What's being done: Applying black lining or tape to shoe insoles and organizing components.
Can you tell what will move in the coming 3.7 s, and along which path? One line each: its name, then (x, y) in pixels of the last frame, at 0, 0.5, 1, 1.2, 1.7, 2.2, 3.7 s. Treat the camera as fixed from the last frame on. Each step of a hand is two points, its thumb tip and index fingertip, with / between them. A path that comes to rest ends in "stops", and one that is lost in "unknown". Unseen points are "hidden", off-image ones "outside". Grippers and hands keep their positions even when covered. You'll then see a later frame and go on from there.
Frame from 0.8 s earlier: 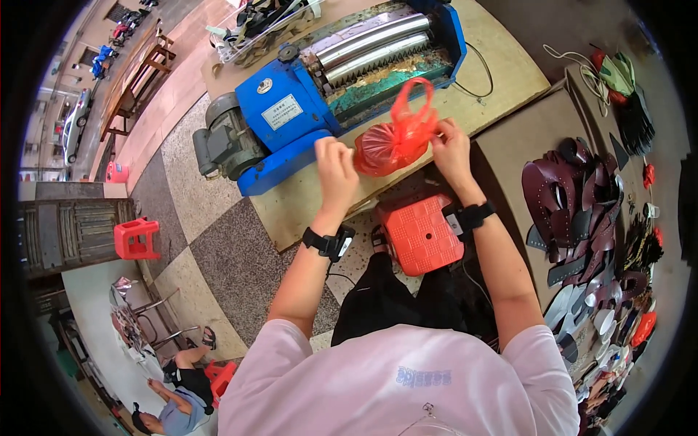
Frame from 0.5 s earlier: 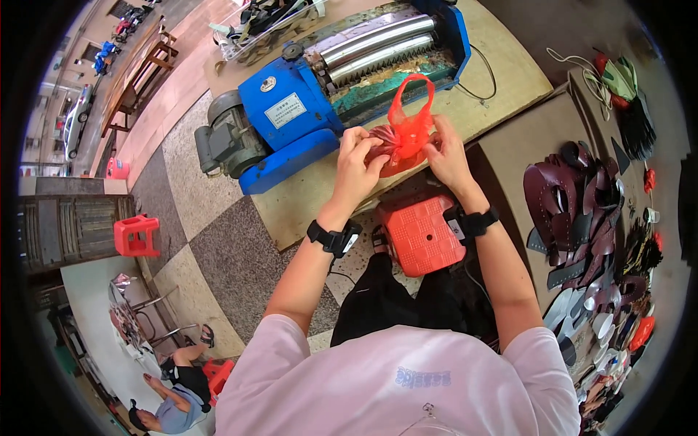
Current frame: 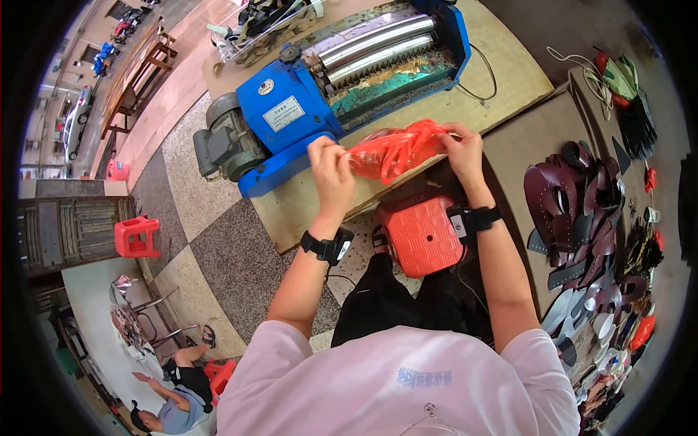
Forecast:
red plastic bag: (395, 150) (397, 147) (373, 139) (383, 139) (383, 130) (389, 138) (630, 141)
dark cylindrical canister with gray lid: hidden hidden hidden (388, 148) (388, 148) (388, 148) (593, 179)
left hand: (347, 154)/(342, 156) (372, 147)/(371, 140) (316, 150)/(313, 149) (357, 160)/(337, 131) (360, 180)/(354, 164) (375, 186)/(358, 161) (593, 203)/(584, 146)
right hand: (439, 134)/(437, 132) (417, 151)/(412, 144) (424, 157)/(430, 145) (415, 167)/(414, 134) (408, 169)/(400, 139) (420, 166)/(427, 147) (628, 163)/(630, 162)

